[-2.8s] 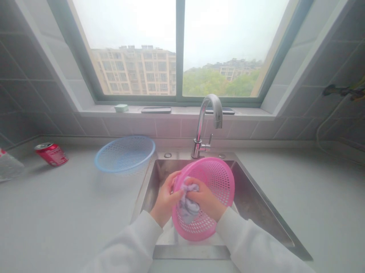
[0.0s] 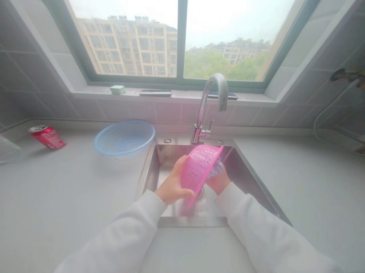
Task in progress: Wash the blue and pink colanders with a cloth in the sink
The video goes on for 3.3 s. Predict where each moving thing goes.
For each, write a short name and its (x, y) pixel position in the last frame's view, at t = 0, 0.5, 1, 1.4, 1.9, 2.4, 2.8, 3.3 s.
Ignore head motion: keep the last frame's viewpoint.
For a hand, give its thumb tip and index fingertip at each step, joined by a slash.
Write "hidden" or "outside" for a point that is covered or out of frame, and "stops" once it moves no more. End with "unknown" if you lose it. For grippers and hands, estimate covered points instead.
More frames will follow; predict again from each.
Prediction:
pale lavender cloth: (216, 168) (192, 192) (188, 189) (190, 195) (189, 202) (195, 181) (188, 187) hidden
left hand: (197, 195)/(188, 155) (181, 167)/(177, 151) (186, 171)/(182, 152) (190, 177)/(182, 151) (189, 181)/(180, 151) (192, 180)/(184, 153) (175, 158)/(169, 151) (189, 182)/(179, 153)
right hand: (205, 153)/(193, 154) (192, 191)/(187, 191) (183, 183)/(180, 177) (186, 185)/(181, 183) (187, 196)/(182, 194) (187, 179)/(183, 170) (190, 186)/(182, 181) unknown

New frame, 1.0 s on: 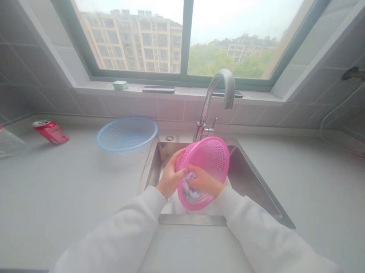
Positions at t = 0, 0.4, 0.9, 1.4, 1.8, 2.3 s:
pale lavender cloth: (190, 187) (192, 193) (191, 200) (198, 179) (191, 185) hidden
left hand: (189, 169)/(185, 150) (193, 175)/(186, 149) (191, 179)/(183, 149) (195, 179)/(187, 150) (178, 156)/(172, 149) (192, 180)/(182, 151)
right hand: (185, 181)/(182, 175) (188, 183)/(183, 180) (189, 194)/(184, 191) (189, 178)/(186, 168) (192, 184)/(184, 179) unknown

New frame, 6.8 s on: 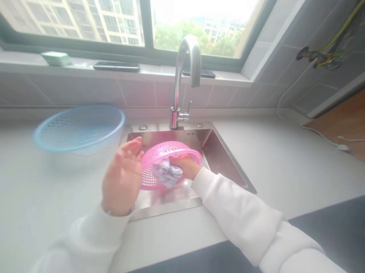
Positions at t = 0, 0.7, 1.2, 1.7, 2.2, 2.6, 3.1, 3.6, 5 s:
pink plastic colander: (169, 164) (168, 166) (179, 168) (172, 170) (166, 172) (165, 172) (160, 169) (176, 153) (171, 154)
pale lavender cloth: (167, 173) (168, 165) (162, 163) (167, 162) (168, 161) (167, 162) (169, 161) (180, 142) (171, 169)
left hand: (123, 149)/(136, 143) (148, 155)/(149, 144) (156, 153)/(154, 147) (155, 153)/(153, 154) (150, 151)/(147, 153) (143, 151)/(143, 152) (149, 162)/(142, 162) (160, 167)/(155, 140) (154, 155)/(150, 142)
right hand: (165, 161)/(168, 162) (167, 157)/(170, 150) (162, 157)/(166, 149) (165, 154)/(169, 148) (166, 154)/(170, 148) (164, 156)/(168, 149) (166, 155)/(170, 149) (179, 142)/(187, 133) (171, 171)/(167, 167)

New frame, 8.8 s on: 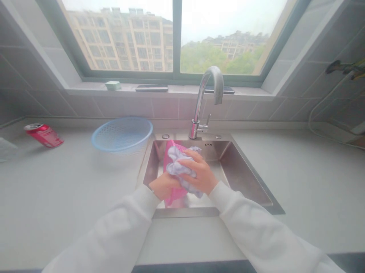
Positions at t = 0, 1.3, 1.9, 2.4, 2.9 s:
pink plastic colander: (176, 171) (174, 160) (178, 170) (191, 174) (175, 167)
pale lavender cloth: (184, 167) (190, 159) (193, 163) (201, 164) (208, 165)
left hand: (188, 186)/(193, 166) (186, 186)/(195, 162) (185, 193)/(198, 172) (181, 202)/(201, 173) (164, 168)/(169, 139)
right hand: (179, 173)/(175, 163) (185, 168)/(183, 169) (191, 160)/(190, 162) unknown

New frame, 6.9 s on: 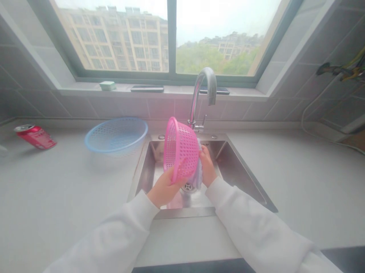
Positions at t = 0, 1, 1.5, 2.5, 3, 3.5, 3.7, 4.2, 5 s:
pink plastic colander: (181, 152) (181, 159) (175, 160) (166, 154) (171, 154) (177, 162) (170, 154) (177, 160) (173, 157)
pale lavender cloth: (197, 168) (203, 155) (195, 161) (191, 166) (201, 160) (207, 156) (196, 161) (205, 155) (195, 163)
left hand: (188, 176)/(191, 164) (180, 173)/(183, 162) (172, 166)/(176, 157) (160, 157)/(163, 149) (164, 163)/(167, 155) (170, 172)/(175, 164) (163, 161)/(167, 155) (170, 167)/(174, 161) (173, 167)/(175, 160)
right hand: (198, 150)/(194, 145) (201, 150)/(201, 147) (193, 159)/(193, 153) (189, 159)/(187, 158) (199, 151)/(199, 150) (205, 150)/(204, 150) (195, 158)/(193, 159) (203, 150)/(202, 150) (194, 158)/(192, 159)

